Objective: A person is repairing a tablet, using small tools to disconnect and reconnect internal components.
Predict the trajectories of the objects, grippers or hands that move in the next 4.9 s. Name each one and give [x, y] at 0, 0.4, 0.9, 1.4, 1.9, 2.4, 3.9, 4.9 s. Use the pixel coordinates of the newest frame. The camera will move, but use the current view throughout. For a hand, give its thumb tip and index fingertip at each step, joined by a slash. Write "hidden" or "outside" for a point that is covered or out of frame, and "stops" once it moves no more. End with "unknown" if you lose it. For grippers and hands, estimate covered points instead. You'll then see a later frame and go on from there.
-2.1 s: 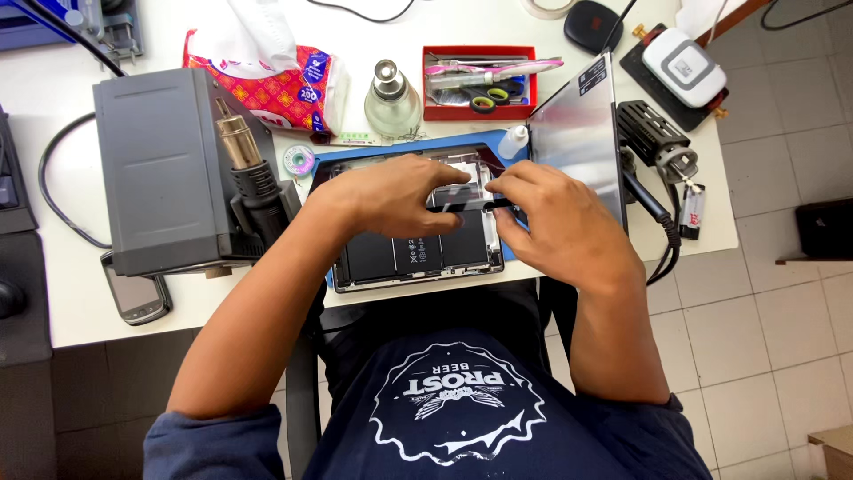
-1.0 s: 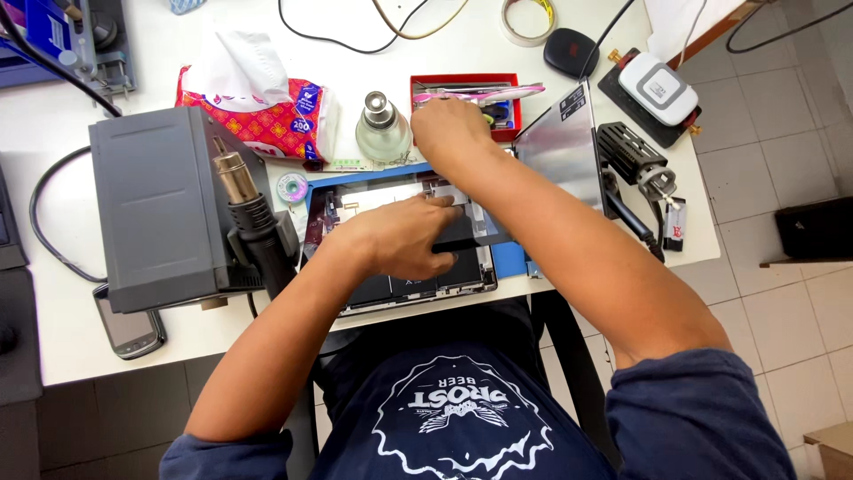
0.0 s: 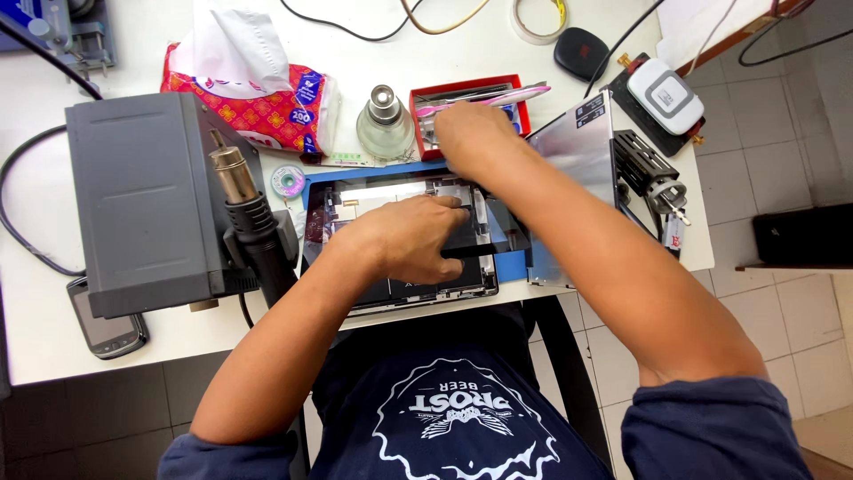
pink toothbrush: [485, 101] [482, 100] [478, 98] [475, 97] [476, 109] [480, 110] [484, 111] [506, 101]
right hand: [454, 142]/[456, 148] [476, 167]/[477, 163] [470, 153]/[470, 146] [447, 158]/[456, 122] [438, 163]/[452, 113] [417, 164]/[443, 109] [415, 144]/[443, 117] [400, 141]/[449, 127]

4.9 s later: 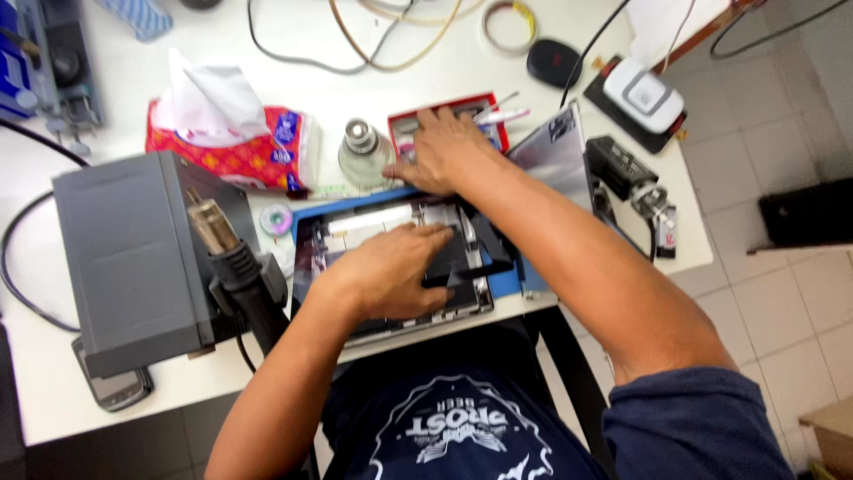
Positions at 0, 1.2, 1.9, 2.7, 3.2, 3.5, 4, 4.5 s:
black-framed glass touchscreen panel: [400, 245] [399, 242] [388, 205] [377, 172] [370, 149] stops
green-handled metal tweezers: hidden [424, 91] [527, 180] [497, 143] [490, 124] [485, 120] [482, 117] [476, 115]
pink toothbrush: [480, 123] [442, 130] stops
left hand: [445, 295]/[449, 236] [449, 290]/[445, 250] [448, 214]/[425, 227] [402, 165]/[377, 172] [389, 205]/[399, 178] [380, 205]/[384, 176] [374, 210]/[371, 180] [376, 220]/[377, 194]
right hand: [380, 171]/[429, 151] [455, 107]/[438, 109] [505, 183]/[528, 169] [467, 128]/[488, 140] [470, 105]/[490, 127] [465, 100]/[478, 117] [461, 96]/[482, 115] [452, 95]/[466, 98]

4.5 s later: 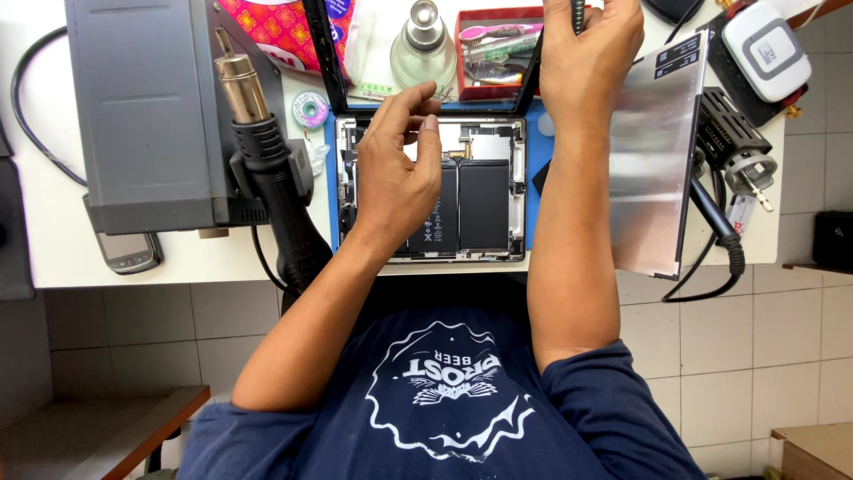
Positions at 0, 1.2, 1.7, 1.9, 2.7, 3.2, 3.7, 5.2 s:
green-handled metal tweezers: [577, 13] [470, 224] [535, 182] [534, 187] [506, 175] [499, 175] [500, 178] [509, 157]
left hand: [429, 121]/[437, 89] [463, 168]/[470, 174] [454, 142]/[461, 130] [431, 148]/[434, 125] [452, 163]/[452, 157] [456, 155]/[453, 159] [457, 155]/[453, 159] [448, 140]/[450, 134]
right hand: outside [483, 201]/[472, 181] [509, 164]/[516, 146] [510, 164]/[515, 148] [483, 161]/[483, 148] [477, 157]/[479, 148] [478, 158]/[474, 150] [485, 139]/[491, 128]

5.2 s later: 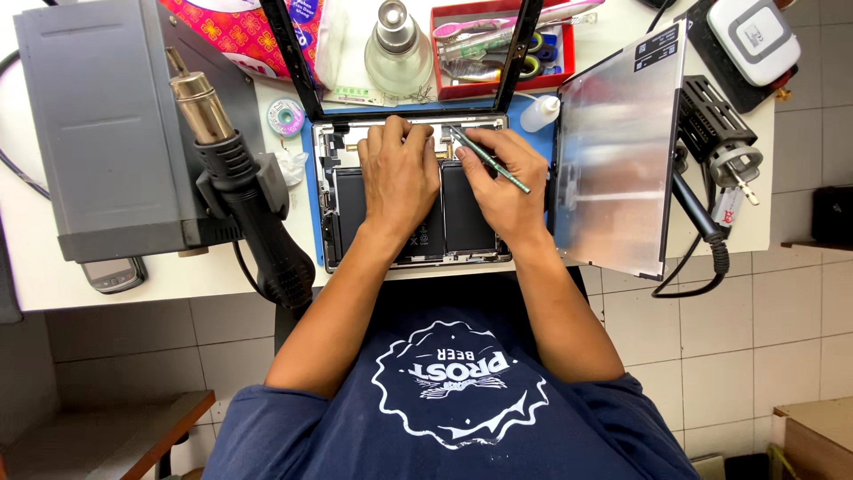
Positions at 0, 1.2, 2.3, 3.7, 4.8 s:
green-handled metal tweezers: [489, 160] [416, 138] [422, 139] stops
left hand: [428, 143]/[430, 137] [416, 138]/[413, 135] [412, 140]/[416, 145] [430, 133]/[427, 140] [427, 132]/[426, 139]

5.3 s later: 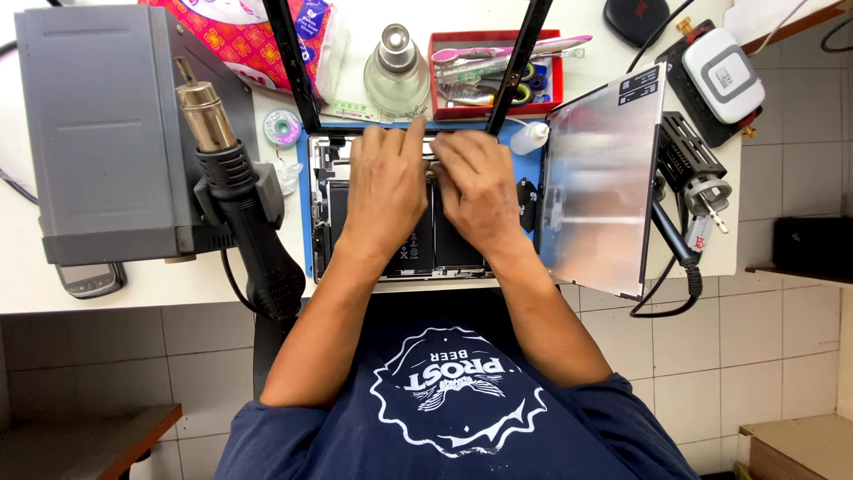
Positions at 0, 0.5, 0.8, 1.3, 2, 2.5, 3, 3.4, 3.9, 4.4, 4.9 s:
green-handled metal tweezers: [429, 156] [458, 133] [487, 123] [490, 160] stops
left hand: [420, 155]/[421, 119] [420, 151]/[436, 114] [410, 156]/[418, 133] [417, 163]/[421, 147] [421, 168]/[423, 159] [415, 171]/[423, 162] [418, 175]/[426, 162] [430, 173]/[434, 157] [433, 170]/[430, 154] [441, 169]/[434, 152] [440, 165]/[432, 153]
right hand: [440, 157]/[433, 142] [460, 144]/[457, 133] [465, 146]/[471, 122] [463, 153]/[463, 147] [460, 153]/[459, 150] [457, 150]/[456, 150] [459, 150]/[459, 148] stops

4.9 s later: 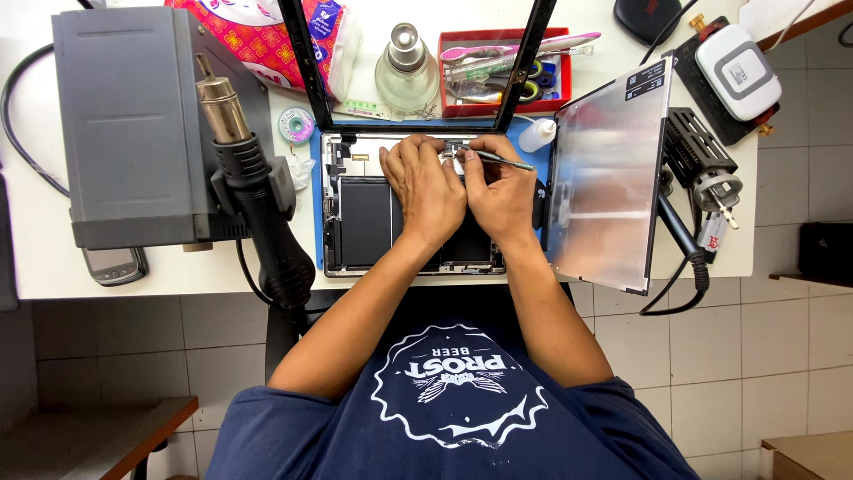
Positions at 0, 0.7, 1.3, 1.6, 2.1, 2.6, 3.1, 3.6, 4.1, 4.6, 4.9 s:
green-handled metal tweezers: [493, 159] [506, 157] [523, 159] [528, 159] [529, 159] [531, 157] [532, 155] [525, 155] [527, 156] [531, 159] [502, 177]
left hand: [450, 164]/[442, 152] [444, 160]/[444, 148] [451, 149]/[446, 138] [450, 147]/[451, 143] [453, 143]/[452, 144] [460, 146]/[456, 129] [465, 144]/[462, 127] [468, 144]/[466, 132] [480, 135]/[472, 113] [433, 124]/[438, 103] [414, 151]/[418, 132]
right hand: [472, 150]/[470, 146] [479, 148]/[478, 143] [492, 146]/[491, 142] [496, 145]/[497, 142] [499, 144]/[498, 140] [502, 142]/[502, 138] [507, 140]/[508, 134] [506, 141]/[508, 133] [509, 143]/[512, 132] [506, 144]/[507, 134] [473, 168]/[477, 158]

